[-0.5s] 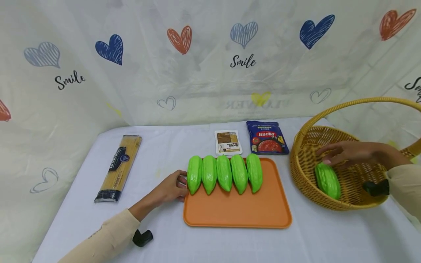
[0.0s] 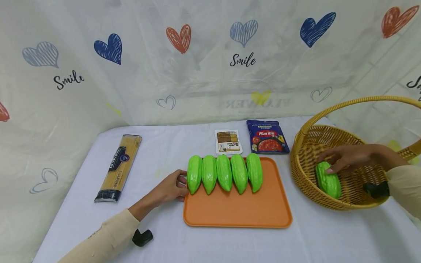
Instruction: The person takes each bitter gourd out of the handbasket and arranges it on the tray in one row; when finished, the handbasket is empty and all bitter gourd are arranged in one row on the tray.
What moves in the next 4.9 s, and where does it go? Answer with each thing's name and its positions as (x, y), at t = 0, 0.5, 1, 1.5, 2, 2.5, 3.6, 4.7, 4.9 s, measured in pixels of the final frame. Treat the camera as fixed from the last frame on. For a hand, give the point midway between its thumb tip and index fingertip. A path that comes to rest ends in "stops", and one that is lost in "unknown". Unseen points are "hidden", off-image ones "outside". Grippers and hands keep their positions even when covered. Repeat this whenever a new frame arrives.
green bitter gourd: (328, 180) (327, 178) (328, 172) (326, 167) (328, 163) (332, 166) (302, 182) (272, 180) (273, 178)
right hand: (329, 168) (327, 165) (328, 157) (329, 152) (329, 147) (332, 147) (299, 163) (270, 165) (271, 163)

